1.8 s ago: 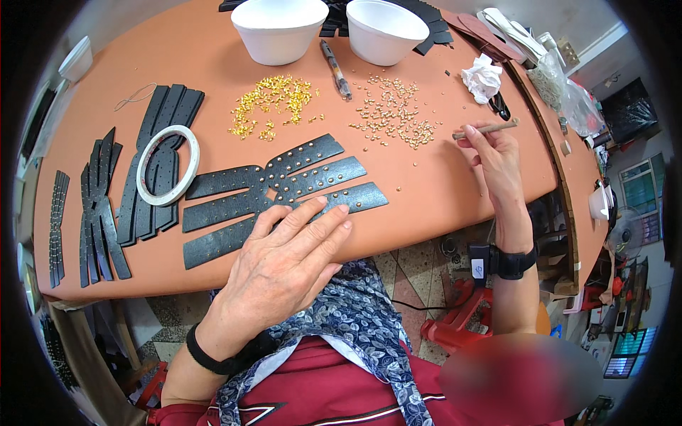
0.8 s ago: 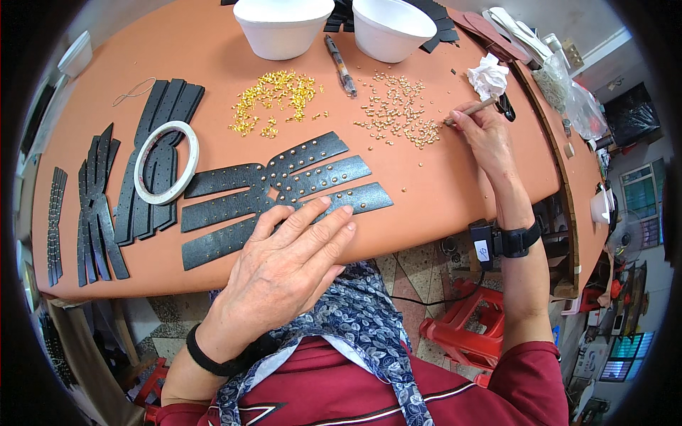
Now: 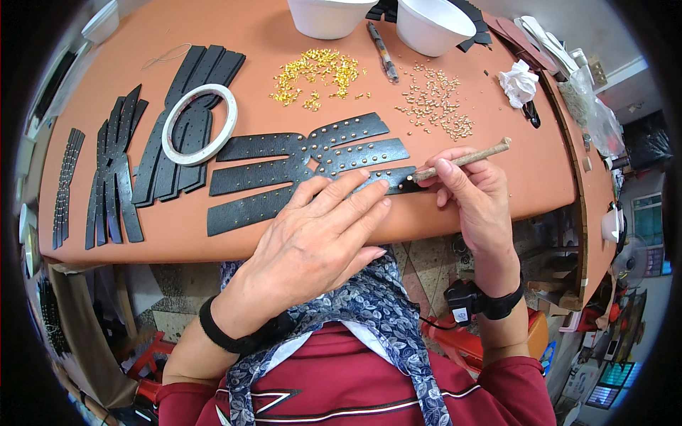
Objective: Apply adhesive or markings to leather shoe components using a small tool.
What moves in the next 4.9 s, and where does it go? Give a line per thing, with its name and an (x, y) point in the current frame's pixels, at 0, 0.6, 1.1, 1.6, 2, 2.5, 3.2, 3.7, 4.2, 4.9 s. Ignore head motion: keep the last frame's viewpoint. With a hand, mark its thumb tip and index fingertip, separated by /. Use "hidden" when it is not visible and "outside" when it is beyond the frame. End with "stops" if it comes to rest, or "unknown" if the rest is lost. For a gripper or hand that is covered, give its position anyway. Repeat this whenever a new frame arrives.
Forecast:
wooden stud-picking stick: (462, 160) (439, 171) (480, 168) (474, 180) (441, 175) (431, 174) (498, 157) (460, 146) (468, 145) (435, 174)
left hand: (367, 255)/(384, 206) (370, 202)/(374, 188) (371, 167)/(372, 155) (364, 211)/(382, 180) (367, 245)/(381, 198) (368, 245)/(381, 199) (365, 242)/(379, 200) stops
right hand: (441, 161)/(432, 162) (414, 175)/(404, 176) (469, 164)/(456, 161) (451, 180)/(442, 176) (409, 181)/(406, 176) (397, 182)/(399, 176) (481, 150)/(474, 148) (433, 150)/(431, 147) (437, 146)/(432, 149) (402, 180)/(397, 178)

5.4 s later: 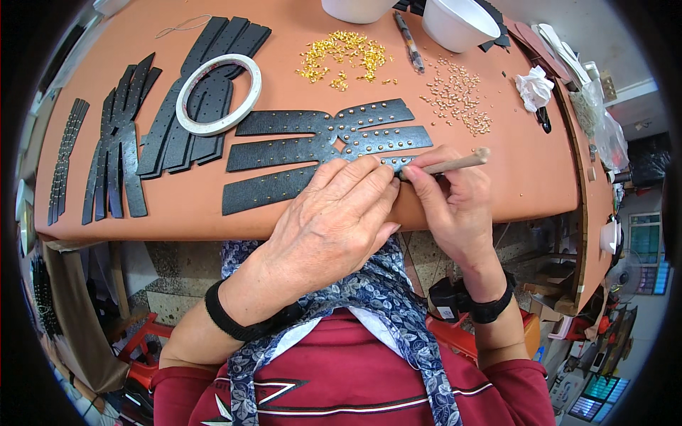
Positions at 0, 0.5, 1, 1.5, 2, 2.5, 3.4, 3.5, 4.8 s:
wooden stud-picking stick: (445, 165) (514, 156) (516, 170) (508, 156) (492, 118) (483, 114) (491, 131) (491, 134) (429, 156)
left hand: (383, 230)/(395, 187) (382, 225)/(393, 186) (373, 228)/(390, 186) (373, 227)/(389, 186) (376, 228)/(392, 188) (377, 232)/(392, 189) (378, 225)/(393, 186) (379, 222)/(394, 185) (369, 182)/(371, 171)
right hand: (411, 171)/(413, 164) (501, 149)/(491, 146) (493, 164)/(490, 161) (483, 151)/(477, 147) (468, 114)/(462, 111) (458, 113)/(453, 112) (480, 123)/(467, 127) (480, 124)/(467, 128) (428, 147)/(404, 152)

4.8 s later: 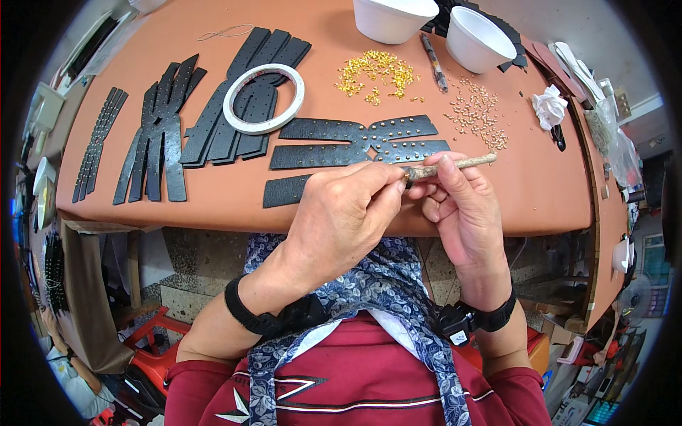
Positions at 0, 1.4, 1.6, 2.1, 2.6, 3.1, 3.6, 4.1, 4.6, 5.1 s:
wooden stud-picking stick: (450, 166) (440, 180) (469, 171) (505, 179) (513, 194) (502, 202) (495, 203) (488, 202) stops
left hand: (397, 186)/(399, 177) (374, 220)/(385, 206) (374, 217)/(384, 203) (376, 216)/(382, 207) (423, 205)/(429, 200) (422, 202)/(434, 192) (414, 207)/(423, 197) (403, 219)/(417, 198) (407, 242)/(428, 201) (403, 236)/(424, 205)
right hand: (449, 158)/(428, 162) (419, 180)/(422, 174) (439, 172)/(436, 173) (488, 171)/(478, 169) (493, 188)/(488, 184) (477, 198)/(473, 191) (466, 198)/(464, 195) (457, 198)/(454, 195) stops

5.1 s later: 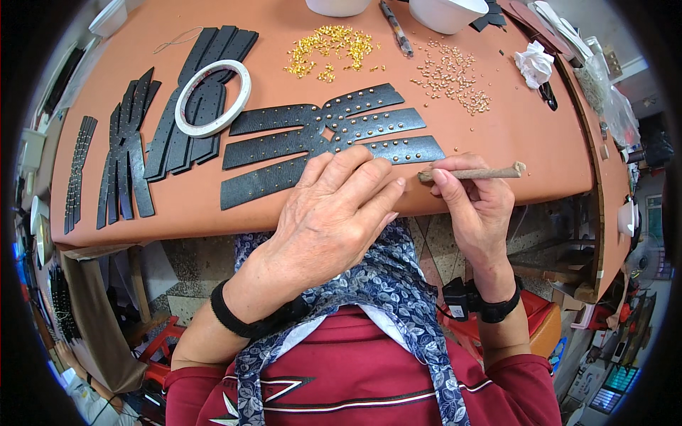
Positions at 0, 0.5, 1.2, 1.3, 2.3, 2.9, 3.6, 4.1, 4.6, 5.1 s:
wooden stud-picking stick: (472, 174) (470, 177) (479, 177) (479, 177) (460, 191) (441, 183) (428, 146) (424, 144) (426, 131) (530, 129)
left hand: (380, 220)/(398, 183) (373, 217)/(390, 184) (377, 226)/(396, 187) (375, 227)/(395, 188) (356, 217)/(373, 190) (353, 218)/(362, 182) (367, 229)/(366, 171) (367, 229)/(365, 173) (363, 221)/(365, 174) (356, 225)/(360, 176)
right hand: (434, 173)/(434, 169) (430, 175)/(431, 173) (445, 174)/(441, 169) (445, 175)/(441, 170) (416, 192)/(420, 186) (401, 191)/(406, 183) (390, 153)/(387, 148) (385, 154)/(384, 147) (394, 138)/(393, 141) (511, 116)/(505, 109)

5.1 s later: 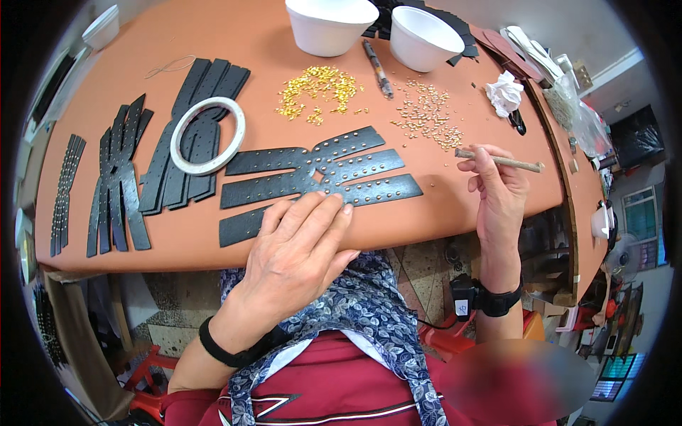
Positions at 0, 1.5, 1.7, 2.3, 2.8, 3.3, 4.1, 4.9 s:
wooden stud-picking stick: (499, 161) (493, 145) (479, 136) (495, 162) (486, 155) (469, 146) (411, 181) (394, 186)
left hand: (342, 257)/(346, 213) (328, 259)/(340, 213) (328, 259)/(340, 213) (329, 258)/(341, 214) (330, 258)/(340, 212) (331, 260)/(341, 214) (336, 251)/(336, 212) (340, 251)/(337, 212)
right hand: (481, 150)/(476, 144) (485, 137)/(475, 140) (470, 130)/(460, 133) (488, 157)/(478, 158) (466, 152)/(461, 151) (451, 149)/(447, 151) (383, 190)/(376, 185) (359, 199)/(361, 191)

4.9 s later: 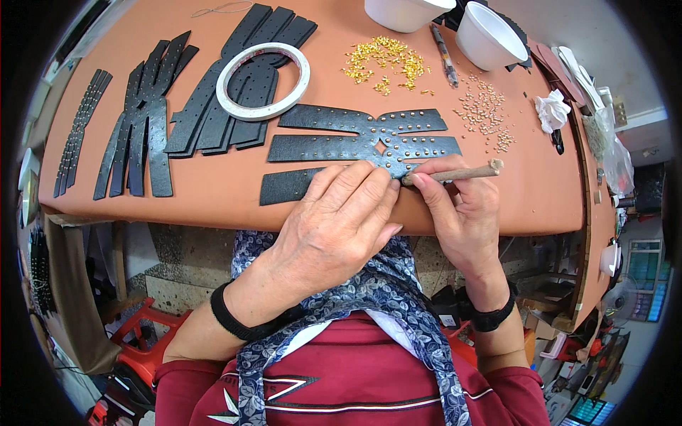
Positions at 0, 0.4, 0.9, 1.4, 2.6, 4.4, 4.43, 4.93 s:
wooden stud-picking stick: (453, 175) (460, 168) (540, 164) (523, 155) (449, 168) (514, 173) (508, 173) (449, 167)
left hand: (383, 230)/(392, 189) (383, 228)/(395, 188) (370, 229)/(390, 188) (372, 230)/(384, 188) (371, 232)/(381, 184) (356, 226)/(371, 184) (356, 226)/(371, 184) (368, 234)/(384, 185)
right hand: (415, 181)/(418, 173) (437, 167)/(432, 161) (525, 155)/(520, 152) (504, 149)/(498, 147) (414, 170)/(410, 166) (515, 167)/(501, 168) (510, 166)/(495, 169) (419, 167)/(413, 162)

